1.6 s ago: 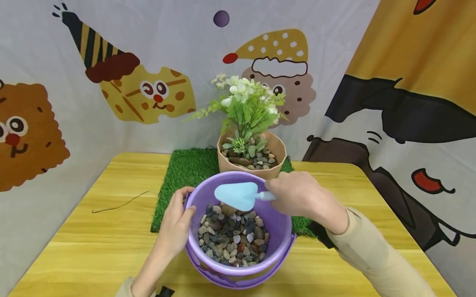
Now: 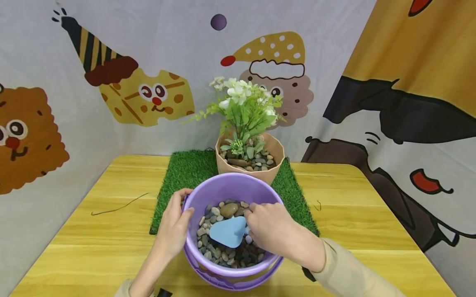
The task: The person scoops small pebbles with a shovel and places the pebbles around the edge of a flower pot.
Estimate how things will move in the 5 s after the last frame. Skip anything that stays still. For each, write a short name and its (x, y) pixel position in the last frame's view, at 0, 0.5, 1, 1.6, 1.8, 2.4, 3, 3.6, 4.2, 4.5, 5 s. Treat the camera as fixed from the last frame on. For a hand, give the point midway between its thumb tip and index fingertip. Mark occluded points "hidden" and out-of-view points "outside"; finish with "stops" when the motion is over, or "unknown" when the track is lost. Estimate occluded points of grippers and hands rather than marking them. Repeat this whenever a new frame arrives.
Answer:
left hand: (192, 201) (192, 201) (194, 187) (217, 151) (218, 150) (211, 153) (215, 151) (215, 147) (218, 150) (221, 149) (217, 166)
right hand: (253, 226) (251, 226) (278, 171) (280, 164) (279, 166) (278, 152) (280, 154) (277, 159) (280, 153) (279, 149) (277, 153)

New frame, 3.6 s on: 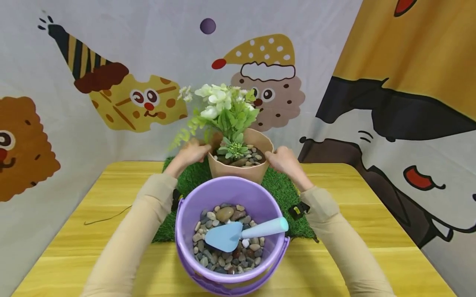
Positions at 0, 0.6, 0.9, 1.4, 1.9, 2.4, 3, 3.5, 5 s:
left hand: (208, 151) (212, 153) (215, 153) (210, 169) (203, 190) (199, 192) (197, 197) stops
right hand: (271, 160) (274, 154) (273, 150) (271, 155) (258, 228) (257, 234) (265, 221) (256, 223) (258, 223)

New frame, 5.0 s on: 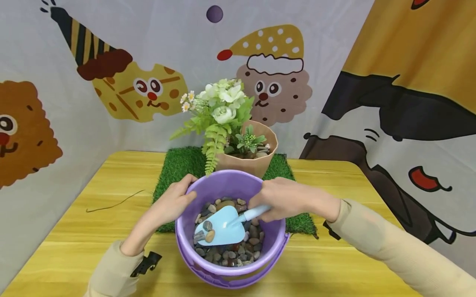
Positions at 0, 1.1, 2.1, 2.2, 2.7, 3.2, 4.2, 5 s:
light blue toy shovel: (234, 223) (273, 154) (268, 151) (269, 151) (270, 164) (251, 213) (235, 227) (227, 233)
scoopful of gray and tan pebbles: (205, 232) (253, 152) hidden hidden hidden hidden hidden hidden
right hand: (260, 220) (300, 162) (298, 152) (299, 151) (303, 165) (270, 200) (256, 214) (250, 229)

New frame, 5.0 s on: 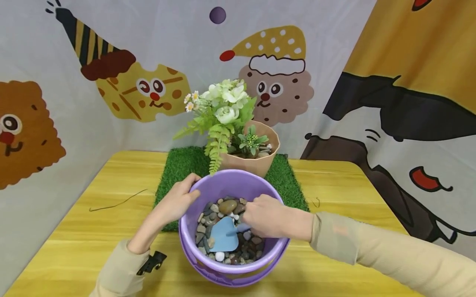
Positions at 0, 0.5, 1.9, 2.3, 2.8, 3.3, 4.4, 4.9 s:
light blue toy shovel: (229, 233) (231, 220) (270, 153) (266, 152) (264, 150) (262, 149) (255, 207) (240, 205)
scoopful of gray and tan pebbles: (210, 243) (206, 232) (248, 152) (246, 153) (245, 155) hidden hidden hidden
right hand: (253, 228) (259, 212) (294, 161) (291, 156) (290, 147) (290, 146) (276, 197) (258, 204)

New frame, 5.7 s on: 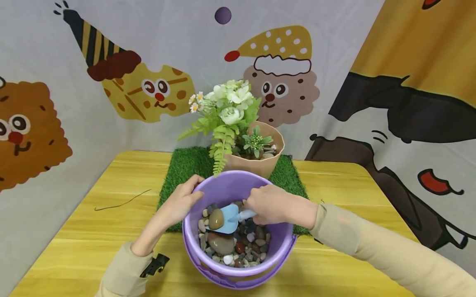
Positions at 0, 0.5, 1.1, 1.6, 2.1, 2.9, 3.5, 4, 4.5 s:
light blue toy shovel: (234, 218) (235, 218) (257, 202) (267, 166) (261, 149) (259, 148) (264, 177) (254, 213) (249, 224)
large yellowish-brown pebble: (216, 219) (214, 219) (236, 202) (248, 160) (243, 147) hidden hidden hidden hidden
right hand: (257, 218) (260, 218) (288, 205) (295, 174) (284, 155) (284, 155) (298, 182) (277, 207) (266, 217)

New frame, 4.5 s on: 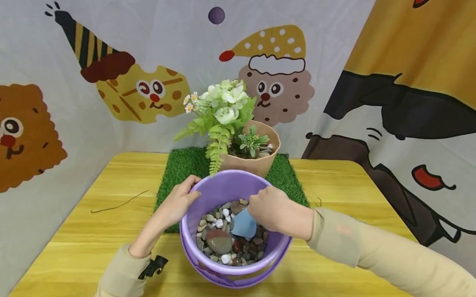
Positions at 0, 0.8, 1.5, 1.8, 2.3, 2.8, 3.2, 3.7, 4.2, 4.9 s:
light blue toy shovel: (245, 223) (233, 226) (232, 217) (231, 214) (240, 212) (258, 190) (262, 161) (255, 149) (251, 149) (251, 149)
scoopful of gray and tan pebbles: hidden (219, 226) (210, 220) (208, 218) (217, 215) (234, 190) (242, 157) (239, 149) (237, 151) hidden
right hand: (262, 215) (257, 224) (257, 217) (258, 216) (271, 212) (287, 196) (290, 170) (281, 155) (268, 145) (270, 148)

